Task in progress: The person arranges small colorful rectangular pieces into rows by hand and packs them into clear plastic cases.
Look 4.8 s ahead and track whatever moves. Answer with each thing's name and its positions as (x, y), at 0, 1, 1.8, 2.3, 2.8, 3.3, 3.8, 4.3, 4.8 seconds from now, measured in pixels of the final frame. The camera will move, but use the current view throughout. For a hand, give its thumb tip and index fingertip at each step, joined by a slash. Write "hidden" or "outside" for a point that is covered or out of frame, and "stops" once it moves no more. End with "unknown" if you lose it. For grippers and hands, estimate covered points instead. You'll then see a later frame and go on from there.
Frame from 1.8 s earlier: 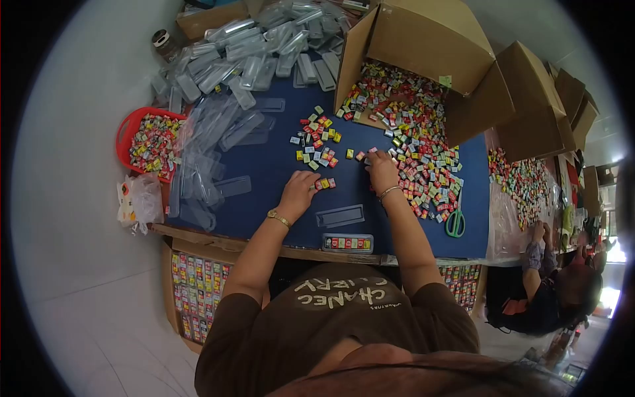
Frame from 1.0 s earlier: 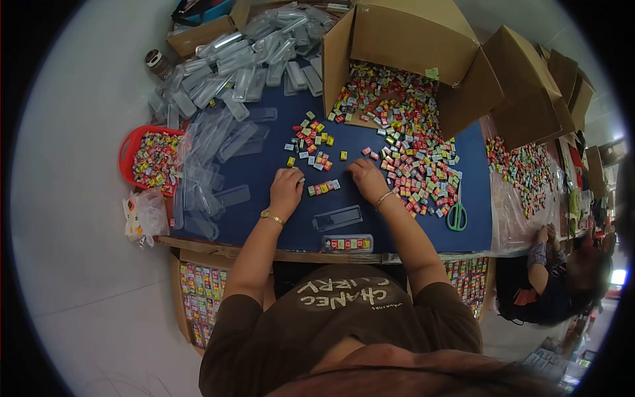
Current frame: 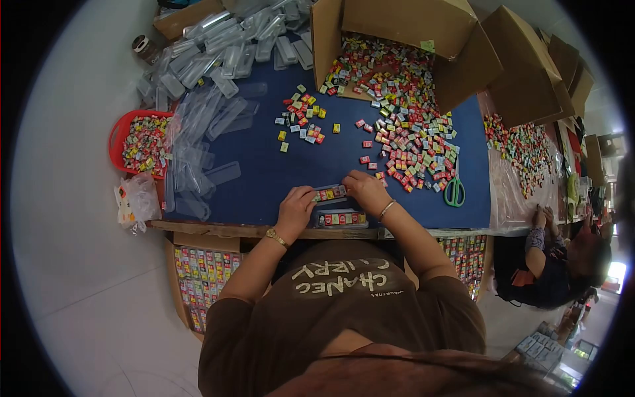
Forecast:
clear plastic case: (329, 196) (329, 193) (341, 219) stops
clear plastic case: (222, 174) (222, 174) (222, 174) (303, 185) stops
row of small colorful pieces: (329, 194) (329, 193) (341, 220) stops
left hand: (314, 203)/(315, 194) (312, 203)/(313, 186) (275, 193)/(271, 178) (304, 194)/(307, 187) (303, 157)/(299, 149) (285, 150)/(287, 140) (299, 166)/(298, 152) (297, 165)/(299, 151) (305, 168)/(305, 154)
right hand: (348, 196)/(344, 184) (348, 198)/(346, 188) (366, 205)/(371, 196) (355, 162)/(355, 158) (323, 154)/(320, 145) (319, 141)/(314, 133) (331, 160)/(327, 151) (313, 160)/(308, 150) (333, 155)/(331, 145)

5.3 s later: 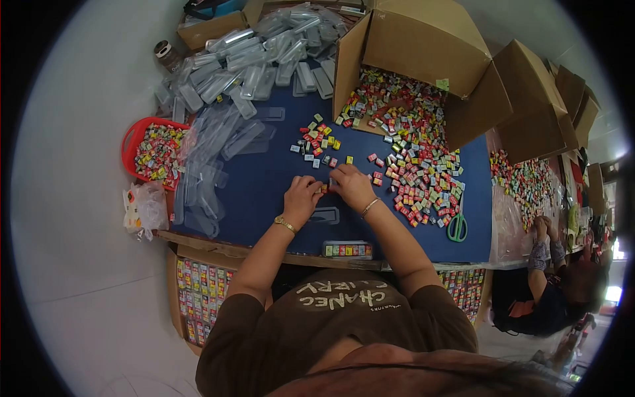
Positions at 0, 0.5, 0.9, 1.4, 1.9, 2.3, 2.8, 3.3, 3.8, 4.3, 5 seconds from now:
clear plastic case: (316, 215) (316, 215) (316, 215) (316, 215) (316, 215) (316, 215) (309, 217) (307, 222) (318, 225) (347, 250) (348, 250)
row of small colorful pieces: (325, 187) (320, 189) (323, 189) (326, 192) (326, 192) (316, 214) (309, 217) (307, 222) (318, 225) (348, 251) (347, 251)
left hand: (320, 196)/(322, 185) (306, 193)/(307, 183) (313, 196)/(313, 186) (313, 202)/(314, 187) (313, 201)/(314, 187) (304, 218)/(305, 206) (292, 222)/(292, 220) (293, 229)/(290, 222) (304, 238)/(302, 219) (308, 241)/(306, 225) (246, 191)/(248, 179)
right hand: (333, 188)/(334, 177) (343, 170)/(342, 157) (340, 192)/(333, 180) (345, 196)/(340, 180) (342, 192)/(336, 180) (332, 217)/(325, 204) (329, 217)/(330, 214) (321, 221)/(320, 219) (342, 230)/(335, 218) (371, 242)/(374, 231) (375, 205)/(378, 203)

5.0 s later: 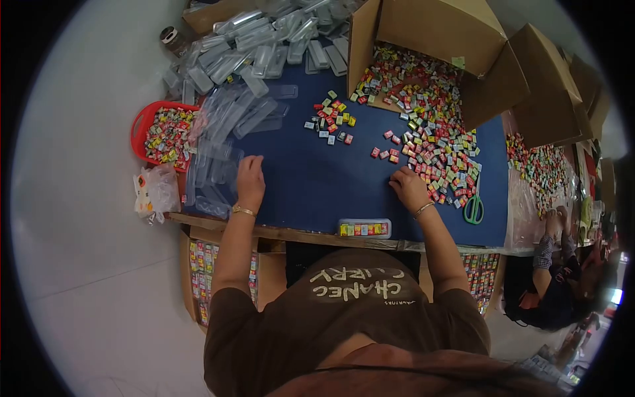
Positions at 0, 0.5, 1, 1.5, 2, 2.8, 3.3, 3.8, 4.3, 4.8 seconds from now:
clear plastic case: (234, 169) (346, 186) (353, 195) (349, 203) stops
left hand: (259, 169)/(261, 157) (327, 142)/(328, 127) (334, 190)/(340, 178) (322, 163)/(323, 154) (341, 182)/(338, 170) (326, 176)/(324, 165) (329, 183)/(325, 172) (334, 186)/(334, 170) (349, 184)/(347, 165) (346, 183)/(347, 169)
right hand: (392, 183)/(395, 181) (327, 133)/(319, 114) (363, 163)/(361, 153) (353, 174)/(350, 162) (361, 163)/(362, 156) (365, 165)/(362, 155) (353, 176)/(347, 166) (367, 176)/(362, 165) (376, 168)/(373, 159) (368, 176)/(368, 166)

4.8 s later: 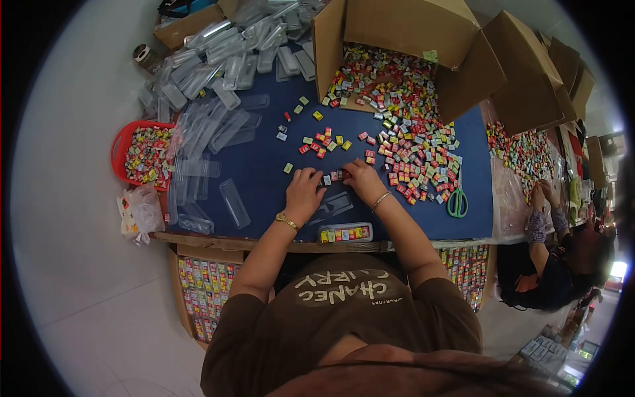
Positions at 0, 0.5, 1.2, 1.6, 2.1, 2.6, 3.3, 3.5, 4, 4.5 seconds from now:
clear plastic case: (329, 207) (329, 207) (329, 207) (329, 207) (329, 207) (327, 211) (319, 214) (319, 210) (331, 216) (345, 234)
row of small colorful pieces: (332, 178) (332, 177) (334, 178) (328, 180) (328, 181) (327, 209) (319, 212) (319, 210) (331, 215) (345, 235)
left hand: (323, 189)/(323, 175) (320, 189)/(319, 174) (327, 189)/(325, 170) (311, 194)/(306, 175) (319, 193)/(319, 177) (318, 220)/(319, 207) (309, 218)/(309, 213) (306, 220)/(304, 209) (311, 228)/(312, 208) (284, 220)/(269, 203)
right hand: (345, 180)/(344, 170) (348, 178)/(347, 164) (355, 171)/(351, 162) (352, 152)/(349, 144) (345, 183)/(337, 171) (345, 208)/(337, 198) (333, 207)/(334, 206) (337, 209)/(336, 204) (356, 220)/(348, 207) (377, 224)/(377, 211)

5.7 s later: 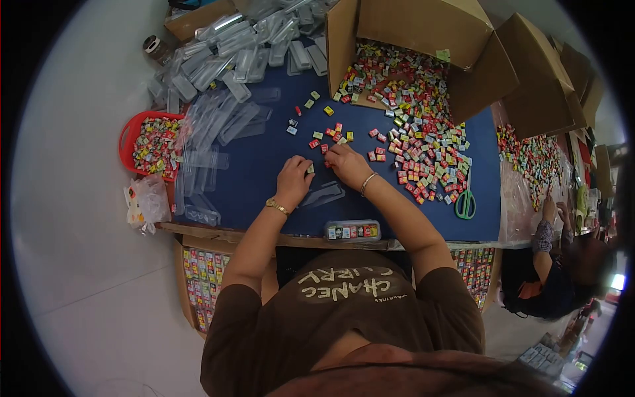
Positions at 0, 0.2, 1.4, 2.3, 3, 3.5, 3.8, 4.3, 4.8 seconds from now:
row of small colorful pieces: hidden (325, 168) (325, 168) (321, 170) (322, 167) (309, 173) (316, 171) (325, 169) (326, 170)
left hand: (312, 175)/(312, 162) (320, 174)/(320, 161) (308, 158)/(309, 149) (316, 154)/(313, 143) (310, 176)/(311, 162) (298, 181)/(298, 168) (303, 183)/(302, 170) (312, 183)/(310, 166) (314, 181)/(314, 166)
right hand: (333, 163)/(328, 159) (336, 162)/(334, 157) (353, 159)/(349, 149) (327, 168)/(327, 155) (320, 142)/(314, 133) (313, 175)/(308, 167) (334, 175)/(325, 163) (344, 172)/(336, 159) (342, 174)/(335, 159)

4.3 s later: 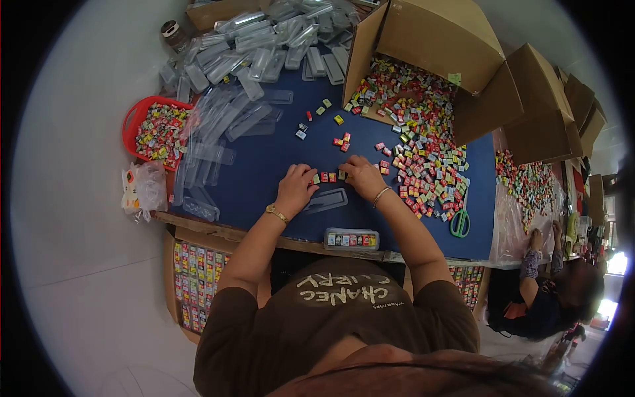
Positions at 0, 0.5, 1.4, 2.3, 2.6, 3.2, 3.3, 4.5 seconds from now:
clear plastic case: (323, 200) (323, 200) (319, 205) (350, 238) stops
clear plastic case: (214, 154) (214, 154) (214, 154) (214, 154) (214, 154) (211, 143) (211, 142) (324, 187)
row of small colorful pieces: (328, 177) (330, 178) (319, 202) (349, 238) stops
left hand: (315, 189)/(316, 171) (319, 187)/(320, 172) (309, 211)/(312, 198) (331, 250)/(335, 228) (331, 250)/(334, 227) (220, 151)/(222, 144) (220, 148)/(222, 140) (298, 211)/(289, 201)
right hand: (348, 182)/(341, 168) (346, 183)/(341, 168) (335, 204)/(330, 195) (374, 247)/(374, 237) (377, 248)/(378, 235) (387, 218)/(393, 217) (387, 218)/(393, 217) (299, 117)/(308, 96)

